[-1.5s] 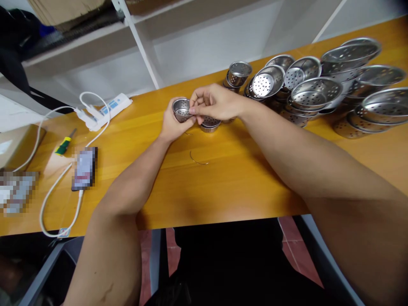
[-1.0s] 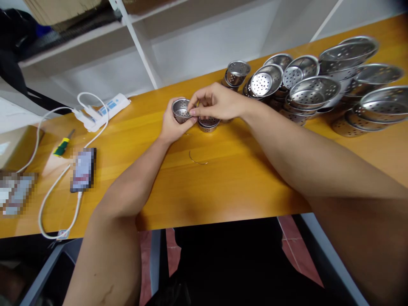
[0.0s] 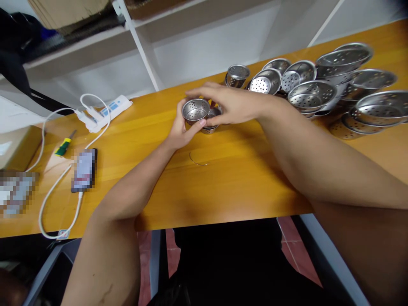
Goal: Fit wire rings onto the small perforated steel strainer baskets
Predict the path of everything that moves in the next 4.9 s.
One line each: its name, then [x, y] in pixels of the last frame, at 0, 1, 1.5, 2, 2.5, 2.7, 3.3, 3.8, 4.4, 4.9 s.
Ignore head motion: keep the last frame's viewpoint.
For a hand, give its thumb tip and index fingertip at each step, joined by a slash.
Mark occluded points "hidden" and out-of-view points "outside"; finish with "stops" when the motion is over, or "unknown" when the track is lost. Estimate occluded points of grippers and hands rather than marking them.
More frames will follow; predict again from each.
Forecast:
small perforated steel basket: [196, 111] [211, 114] [229, 108] stops
short stack of steel baskets: [210, 126] [203, 127] [205, 116] [197, 113] [180, 99] [179, 93] [181, 84] [184, 83] stops
short stack of steel baskets: [237, 76] [237, 76] [237, 76] [237, 76] [237, 76] [237, 76] [237, 76] [235, 78] [225, 81] [226, 81]
left hand: [201, 126]/[191, 95] [210, 138]/[206, 112] [209, 135]/[203, 107] [204, 130]/[195, 109] [188, 114]/[175, 97] [187, 106]/[174, 91] [188, 92]/[170, 75] [229, 91]/[230, 71] [216, 96]/[216, 90] [220, 98]/[221, 82]
right hand: [199, 128]/[180, 98] [210, 132]/[203, 113] [217, 104]/[211, 66] unknown

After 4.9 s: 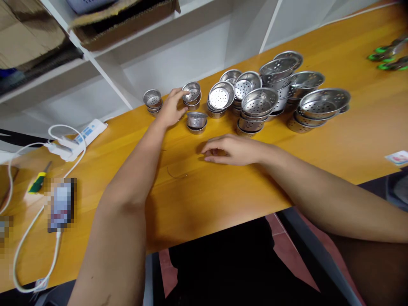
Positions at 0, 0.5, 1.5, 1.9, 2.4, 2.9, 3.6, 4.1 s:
left hand: [192, 111]/[190, 96] [163, 135]/[166, 131] [176, 140]/[176, 128] [179, 142]/[177, 126] [182, 145]/[185, 130] [180, 144]/[183, 133] stops
right hand: [205, 161]/[201, 159] [206, 162]/[203, 160] [206, 162]/[203, 160] [200, 140]/[197, 122] [199, 144]/[194, 130] [210, 135]/[201, 125] [246, 127]/[256, 120] unknown

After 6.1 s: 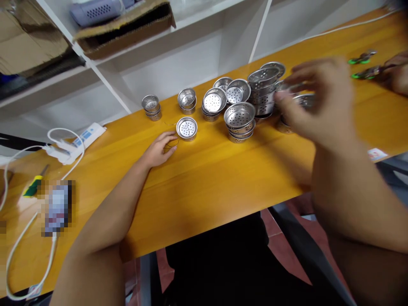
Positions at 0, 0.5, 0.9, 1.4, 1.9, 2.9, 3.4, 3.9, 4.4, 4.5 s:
small perforated steel basket: hidden hidden hidden hidden hidden [264, 66] [277, 49] [271, 26] [200, 138] [202, 142]
small perforated steel basket: hidden hidden hidden hidden hidden [256, 74] [262, 59] [251, 41] [189, 144] [189, 146]
small perforated steel basket: hidden hidden hidden hidden hidden [249, 79] [252, 67] [236, 52] [180, 148] [180, 150]
left hand: [176, 147]/[178, 140] [175, 147]/[177, 140] [175, 147]/[177, 140] [175, 147]/[177, 140] [175, 147]/[177, 141] [175, 147]/[177, 141] [174, 147]/[177, 141] [170, 141]/[171, 135] [196, 167]/[181, 126] [199, 166]/[190, 132]

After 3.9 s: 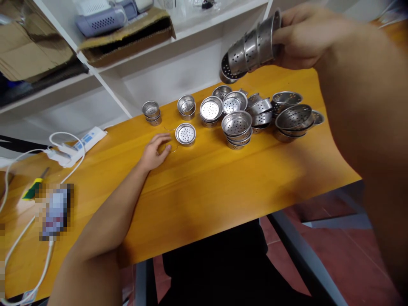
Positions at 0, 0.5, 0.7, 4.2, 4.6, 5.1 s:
small perforated steel basket: [268, 39] [199, 144] [201, 148] [177, 139] [183, 142] [181, 134]
small perforated steel basket: [249, 53] [187, 150] [188, 152] [176, 149] [178, 150] [169, 138]
small perforated steel basket: [235, 62] [177, 155] [178, 156] [177, 156] [172, 154] [158, 143]
left hand: [170, 146]/[171, 140] [194, 173]/[180, 133] [197, 172]/[189, 139] [179, 157]/[173, 137] [188, 163]/[176, 137] [178, 158]/[163, 128]

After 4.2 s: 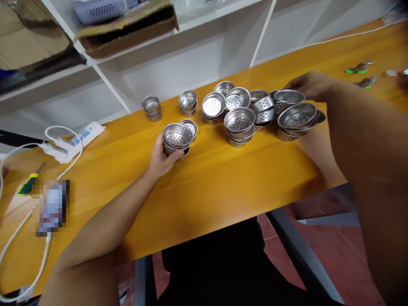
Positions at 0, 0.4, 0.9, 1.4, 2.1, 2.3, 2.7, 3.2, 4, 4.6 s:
small perforated steel basket: [177, 135] [183, 139] [181, 131] [179, 163] stops
small perforated steel basket: [177, 145] [178, 146] [169, 135] [134, 131] [129, 124] [125, 125] [136, 125] [165, 133] [162, 133] [160, 133]
small perforated steel basket: [177, 152] [171, 151] [154, 142] [140, 140] [144, 140] stops
thin wire ring: hidden hidden hidden hidden [173, 147] [173, 147] [177, 146] [184, 150] [195, 156] [184, 145]
left hand: [180, 154]/[173, 134] [188, 160]/[176, 133] [178, 154]/[164, 123] [144, 131]/[129, 126] [125, 122]/[129, 125] [125, 123]/[124, 125] [147, 129]/[129, 122] [172, 145]/[157, 124] [170, 145]/[155, 125] [169, 144]/[153, 123]
right hand: [282, 100]/[283, 96] [243, 81]/[243, 73] [176, 144]/[166, 124] [178, 177]/[165, 153] [185, 144]/[181, 136] [181, 146]/[175, 142] [190, 149]/[189, 152] [194, 149]/[196, 148] [206, 160]/[204, 157] [198, 147]/[189, 146]

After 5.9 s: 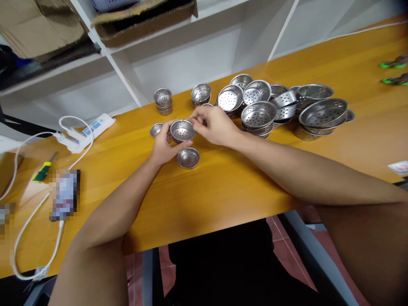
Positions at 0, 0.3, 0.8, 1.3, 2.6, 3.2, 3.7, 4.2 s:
thin wire ring: [187, 121] [187, 121] [187, 121] [184, 124] [180, 130] [179, 127] [177, 127] hidden
right hand: [192, 122]/[187, 125] [191, 121]/[186, 125] [192, 122]/[186, 124] [188, 128]/[181, 127] [181, 143]/[191, 133] [180, 138]/[180, 123] [181, 140]/[177, 135] [183, 144]/[178, 134]

